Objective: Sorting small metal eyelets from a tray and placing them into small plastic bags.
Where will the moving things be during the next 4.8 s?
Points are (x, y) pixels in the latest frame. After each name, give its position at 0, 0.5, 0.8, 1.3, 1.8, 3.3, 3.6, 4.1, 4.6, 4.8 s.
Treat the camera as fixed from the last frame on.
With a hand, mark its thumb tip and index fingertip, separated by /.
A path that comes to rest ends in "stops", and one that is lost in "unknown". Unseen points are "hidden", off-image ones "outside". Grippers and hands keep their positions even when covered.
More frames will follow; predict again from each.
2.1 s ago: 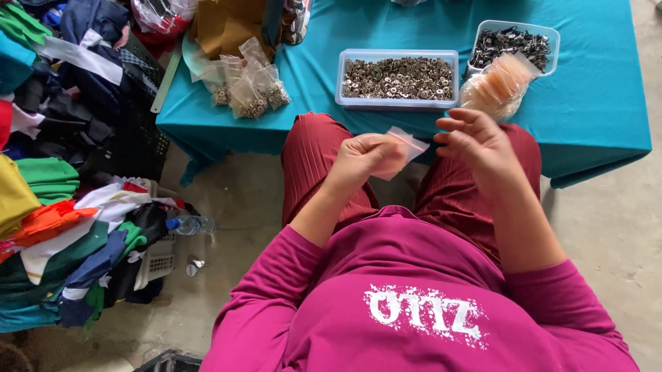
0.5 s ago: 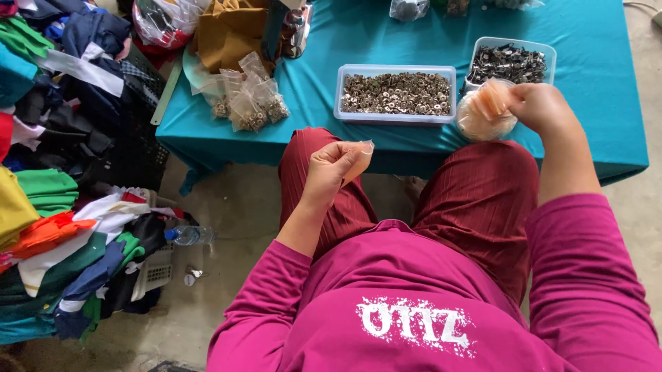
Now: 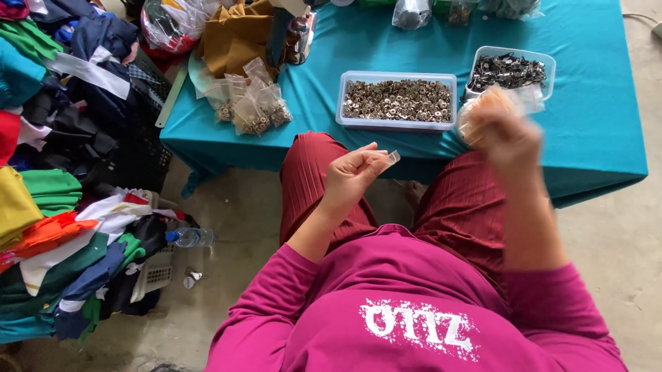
small orange-tinted zip bag: (384, 161) (392, 176) (407, 187) (399, 178) (368, 113) (365, 89) (376, 91) (387, 99) stops
left hand: (386, 161)/(387, 165) (395, 177)/(403, 174) (410, 180)/(424, 182) (409, 184)/(414, 178) (375, 106)/(370, 89) (377, 91)/(363, 73) (386, 94)/(375, 76) (394, 105)/(387, 85) (398, 108)/(390, 88) (399, 110)/(391, 90)
right hand: (479, 123)/(473, 117) (403, 184)/(396, 175) (411, 196)/(406, 193) (408, 166)/(400, 173) (431, 100)/(431, 89) (421, 84)/(421, 83) (415, 93)/(418, 84) (416, 88)/(416, 73) (408, 91)/(404, 79) (407, 91)/(402, 80)

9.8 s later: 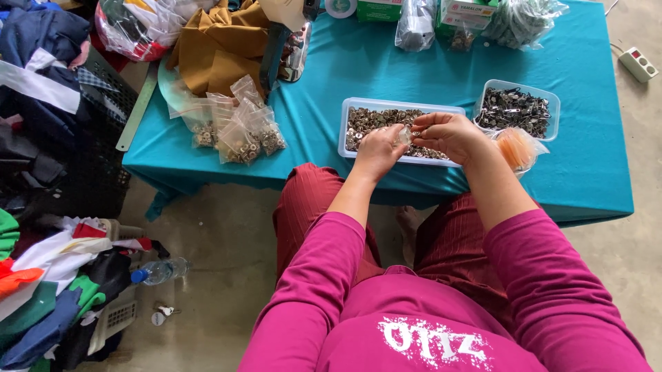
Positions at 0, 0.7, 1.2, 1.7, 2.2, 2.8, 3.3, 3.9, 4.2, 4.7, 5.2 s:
right hand: (424, 136)/(416, 120) (423, 132)/(417, 120) (421, 134)/(415, 122) (422, 135)/(416, 121) (421, 135)/(416, 122) (419, 133)/(415, 122) (417, 132)/(415, 121) (417, 134)/(412, 123) (417, 135)/(411, 122) (423, 151)/(418, 135) (434, 131)/(434, 122)

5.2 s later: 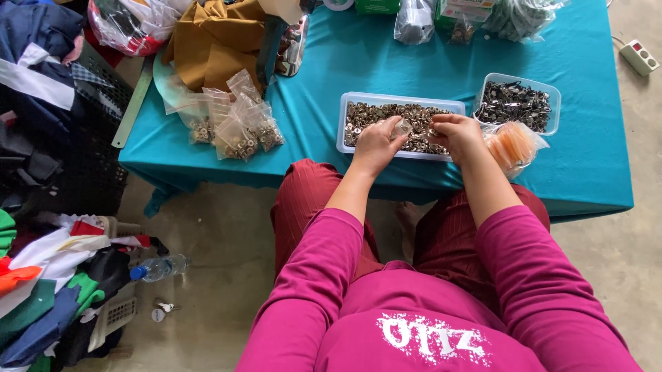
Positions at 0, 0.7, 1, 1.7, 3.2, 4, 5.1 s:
small orange-tinted zip bag: (401, 129) (402, 130) (403, 130) (403, 131) (404, 130) (403, 123) (420, 192)
handful of metal eyelets: (434, 131) (430, 127) (418, 127) (414, 128) hidden hidden hidden
left hand: (406, 139)/(401, 118) (406, 140)/(401, 120) (408, 142)/(403, 121) (408, 141)/(405, 121) (408, 141)/(405, 121) (420, 142)/(413, 107) (419, 183)/(420, 183)
right hand: (434, 126)/(434, 116) (431, 124)/(431, 112) (422, 128)/(419, 113) (417, 131)/(414, 116) (420, 127)/(410, 114) (420, 118)/(418, 114) (429, 180)/(429, 171)

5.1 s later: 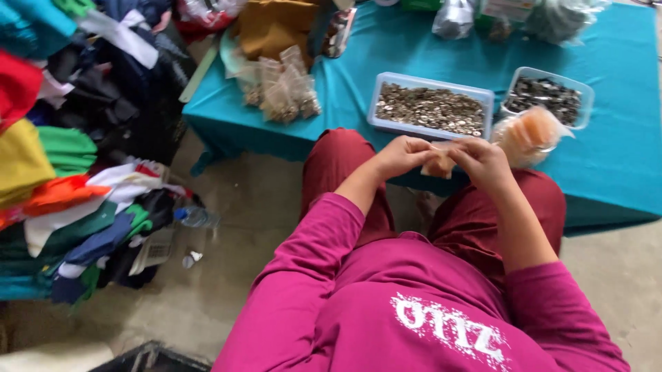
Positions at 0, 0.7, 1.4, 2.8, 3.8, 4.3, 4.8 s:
small orange-tinted zip bag: (439, 162) (250, 105) (258, 96) stops
small clear zip bag: (556, 125) (556, 125) (556, 125) (561, 105) (441, 155) (451, 164) (442, 181)
left hand: (438, 156)/(440, 157) (243, 108)/(250, 104) (250, 106)/(234, 91) (463, 138)/(467, 113) (446, 150)/(444, 148) (457, 160)/(460, 166) (446, 188)/(448, 185)
right hand: (448, 152)/(450, 144) (450, 187)/(449, 176) (449, 188)/(447, 177) (550, 124)/(554, 119) (459, 154)/(460, 137) (457, 169)/(455, 163) (443, 192)/(434, 190)

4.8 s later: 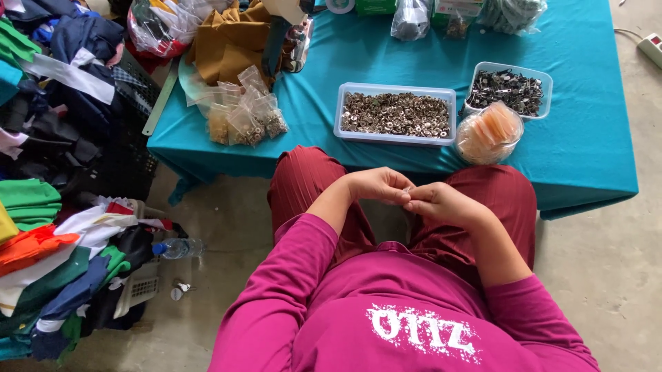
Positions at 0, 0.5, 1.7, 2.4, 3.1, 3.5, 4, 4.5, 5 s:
small clear zip bag: (408, 192) (397, 200) (374, 132) (382, 109) (384, 113) (383, 112) (387, 116) stops
handful of metal eyelets: hidden hidden hidden hidden (420, 114) (426, 112) (419, 113) (405, 109) (399, 106)
left hand: (410, 199)/(413, 195) (404, 212)/(409, 208) (384, 132)/(380, 114) (391, 118)/(380, 93) (394, 119)/(383, 97) (392, 118)/(381, 95) (394, 122)/(386, 101) stops
right hand: (409, 203)/(400, 202) (406, 197)/(400, 216) (389, 130)/(394, 103) (406, 134)/(402, 118) (419, 108)/(421, 101) (426, 103)/(423, 100) (417, 106)/(416, 98) (405, 111)/(399, 98) (403, 109)/(397, 94)

